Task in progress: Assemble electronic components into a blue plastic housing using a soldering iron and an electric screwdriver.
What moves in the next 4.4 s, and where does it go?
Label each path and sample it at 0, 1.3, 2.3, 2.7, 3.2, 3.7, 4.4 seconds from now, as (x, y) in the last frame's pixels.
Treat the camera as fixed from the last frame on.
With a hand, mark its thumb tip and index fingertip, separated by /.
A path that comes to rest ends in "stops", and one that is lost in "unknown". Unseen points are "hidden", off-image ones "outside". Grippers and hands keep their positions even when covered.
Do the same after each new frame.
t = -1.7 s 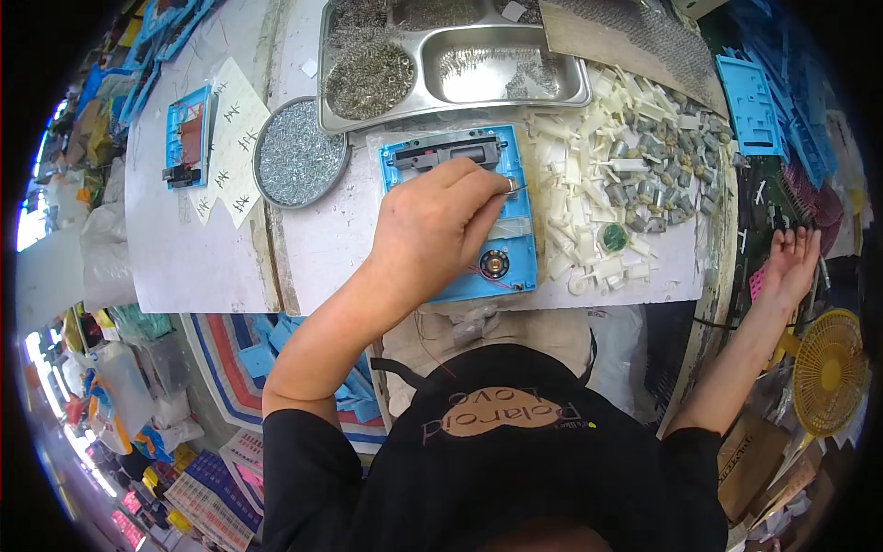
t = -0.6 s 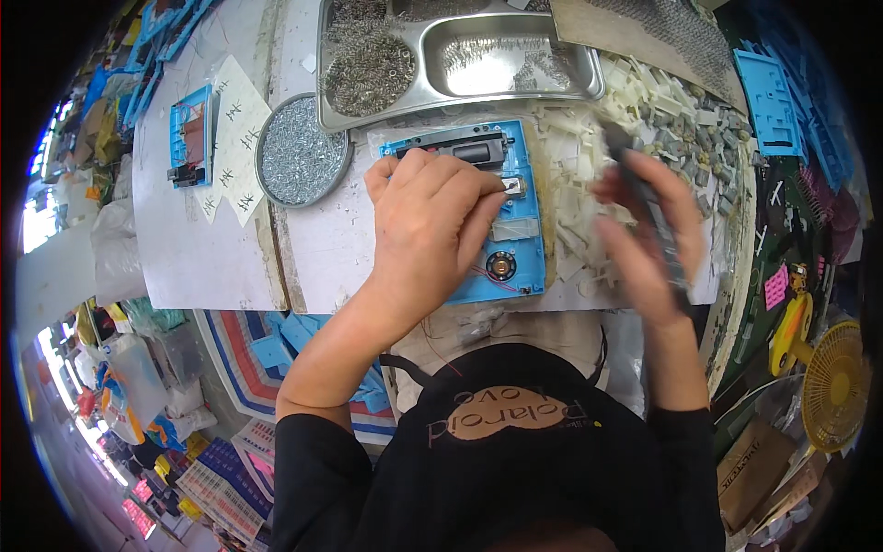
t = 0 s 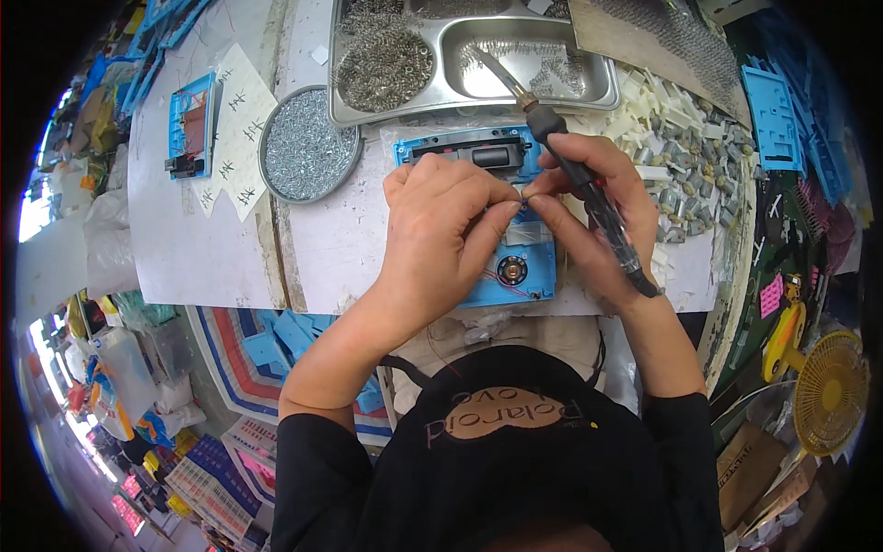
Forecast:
black soldering iron: (573, 168) (571, 175) (630, 276) (625, 275) (635, 276) (637, 264) (623, 257)
right hand: (536, 201)/(546, 143) (539, 203)/(547, 148) (609, 285)/(626, 253) (604, 285)/(622, 253) (615, 283)/(634, 254) (617, 273)/(635, 243) (602, 265)/(619, 237)

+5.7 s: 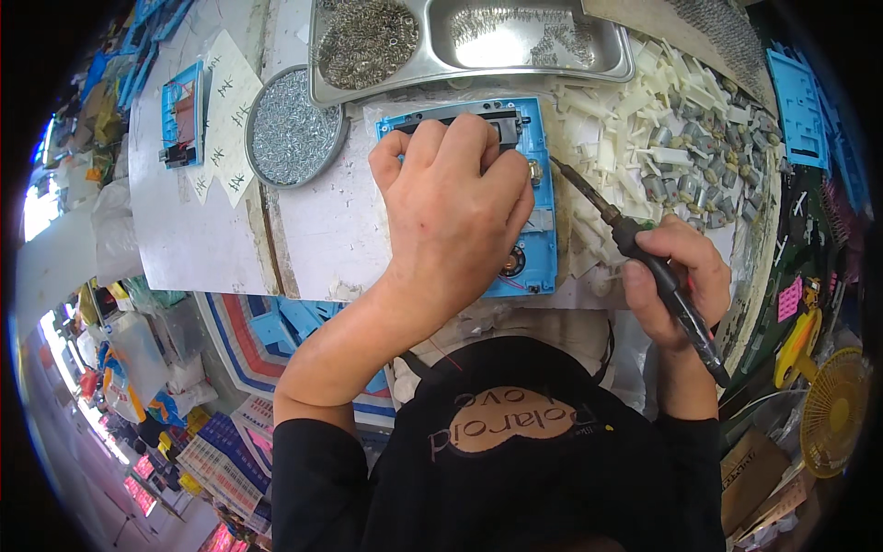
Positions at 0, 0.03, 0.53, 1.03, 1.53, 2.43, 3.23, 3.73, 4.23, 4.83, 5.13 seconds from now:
black soldering iron: (648, 257) (649, 256) (659, 256) (675, 243) (679, 251) (538, 126) (609, 151) (598, 245) (581, 246) (589, 246) (602, 244)
thin red wire: hidden hidden hidden (443, 193) (455, 177) (482, 147) (481, 156) (474, 151) stops
left hand: (516, 179)/(506, 189) (514, 179)/(508, 184) (515, 181)/(514, 175) (361, 193)/(356, 160) (476, 195)/(495, 177) (477, 162)/(478, 157) (464, 169)/(454, 169) stops
right hand: (623, 264)/(645, 234) (624, 265)/(645, 234) (631, 265)/(655, 233) (657, 252)/(677, 222) (658, 258)/(681, 226) (498, 153)/(495, 78) (552, 160)/(572, 94) (576, 252)/(591, 225) (562, 250)/(560, 232) (571, 253)/(579, 231) (584, 255)/(602, 226)

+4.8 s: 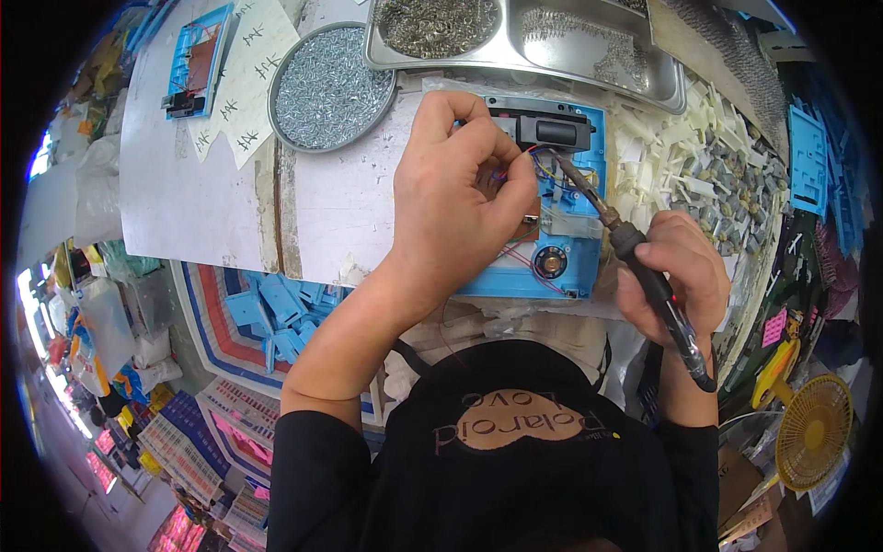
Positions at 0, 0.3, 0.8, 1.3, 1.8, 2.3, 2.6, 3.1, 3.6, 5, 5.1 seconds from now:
black soldering iron: (640, 259) (651, 259) (640, 247) (642, 245) (650, 256) (661, 263) (674, 264) (667, 217) (627, 207) (652, 310) (654, 311)
left hand: (515, 160)/(506, 161) (517, 166)/(506, 160) (516, 159)/(507, 155) (514, 156)/(509, 153) (521, 164)/(507, 155) (519, 161)/(507, 154) (524, 171)/(523, 160) (561, 215)/(562, 207) (558, 218)/(552, 209) (531, 248)/(537, 236) (531, 248)/(537, 236)
right hand: (616, 264)/(640, 245) (627, 267)/(657, 243) (617, 249)/(634, 224) (618, 248)/(638, 222) (627, 263)/(650, 235) (641, 271)/(666, 247) (658, 273)/(688, 244) (620, 240)/(660, 190) (590, 222)/(616, 175) (637, 320)/(645, 292) (638, 320)/(646, 293)

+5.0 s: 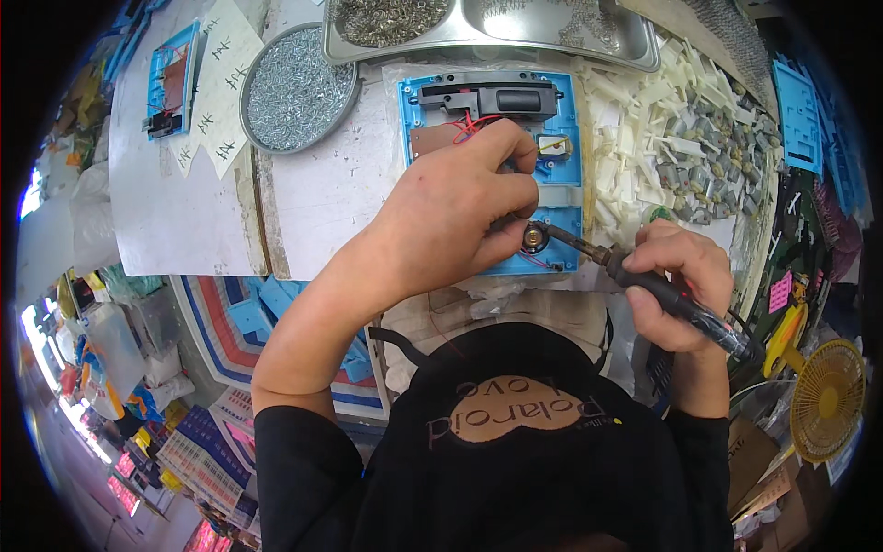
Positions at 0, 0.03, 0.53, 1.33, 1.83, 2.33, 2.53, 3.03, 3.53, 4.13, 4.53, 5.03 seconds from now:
black soldering iron: (644, 279) (646, 279) (672, 284) (667, 283) (648, 280) (696, 288) (767, 288) (828, 290) (821, 263) hidden hidden hidden
left hand: (511, 224)/(515, 211) (511, 224)/(515, 211) (511, 222)/(519, 210) (515, 226)/(525, 211) (516, 224)/(525, 213) (515, 225)/(523, 213) (508, 226)/(517, 212) (488, 222)/(499, 209) (484, 218)/(501, 190) (514, 205)/(533, 158) (523, 193)/(540, 145) (524, 194)/(531, 151)
right hand: (630, 290)/(635, 260) (631, 290)/(636, 260) (660, 298)/(665, 262) (653, 299)/(661, 262) (635, 294)/(641, 262) (689, 301)/(696, 260) (772, 298)/(774, 265) (840, 298)/(840, 293) (835, 285)/(831, 275) (588, 168)/(606, 161) (560, 152)/(586, 145) (575, 143)/(592, 142)

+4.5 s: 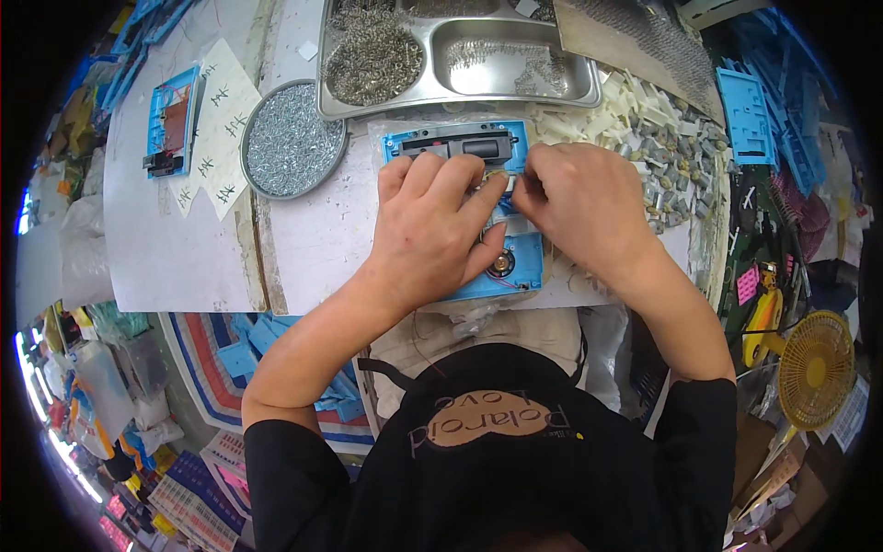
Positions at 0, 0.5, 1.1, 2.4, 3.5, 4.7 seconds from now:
blue plastic back cover: (745, 116) (745, 116) (745, 116) (790, 153) (341, 141) (471, 200)
left hand: (490, 225)/(501, 183) (491, 226)/(495, 188) (475, 202)/(476, 184) (495, 168)/(488, 138) (266, 203)/(282, 180) (435, 266)/(390, 186)
right hand: (519, 187)/(542, 178) (532, 178)/(548, 175) (521, 183)/(534, 183) (822, 200)/(831, 171) (508, 171)/(527, 155) (546, 265)/(552, 209)

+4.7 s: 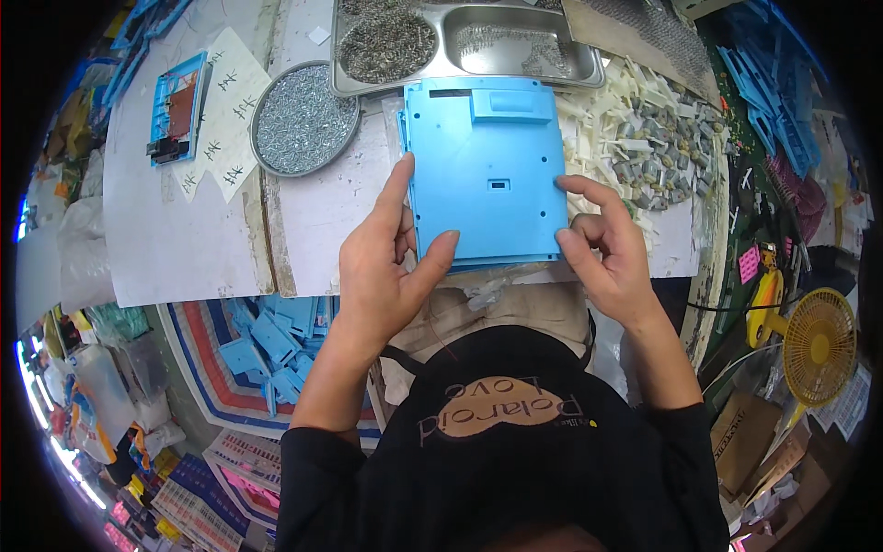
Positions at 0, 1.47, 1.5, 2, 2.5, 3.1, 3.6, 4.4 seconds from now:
left hand: (450, 239)/(404, 160) (318, 126)/(310, 128) (320, 121)/(310, 125) (398, 141)/(382, 149) (416, 130)/(394, 139) (525, 178)/(520, 187) (533, 191)/(530, 199) (490, 166)/(495, 155)
right hand: (558, 237)/(562, 183) (386, 113)/(383, 101) (355, 103)/(352, 94) (338, 81)/(342, 72) (531, 117)/(526, 113) (535, 182)/(529, 155) (547, 195)/(544, 170) (547, 97)/(553, 89)

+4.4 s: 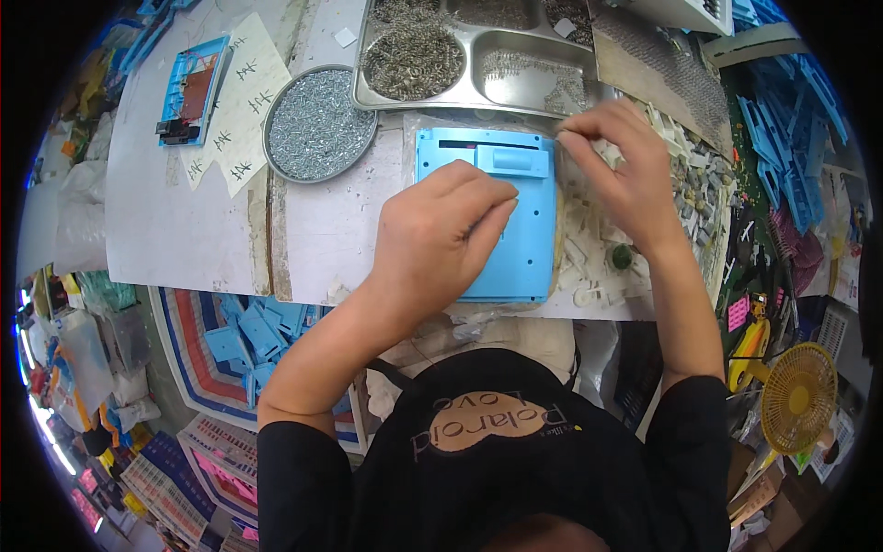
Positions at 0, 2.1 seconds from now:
left hand: (502, 204)/(508, 195) (446, 210)/(444, 205)

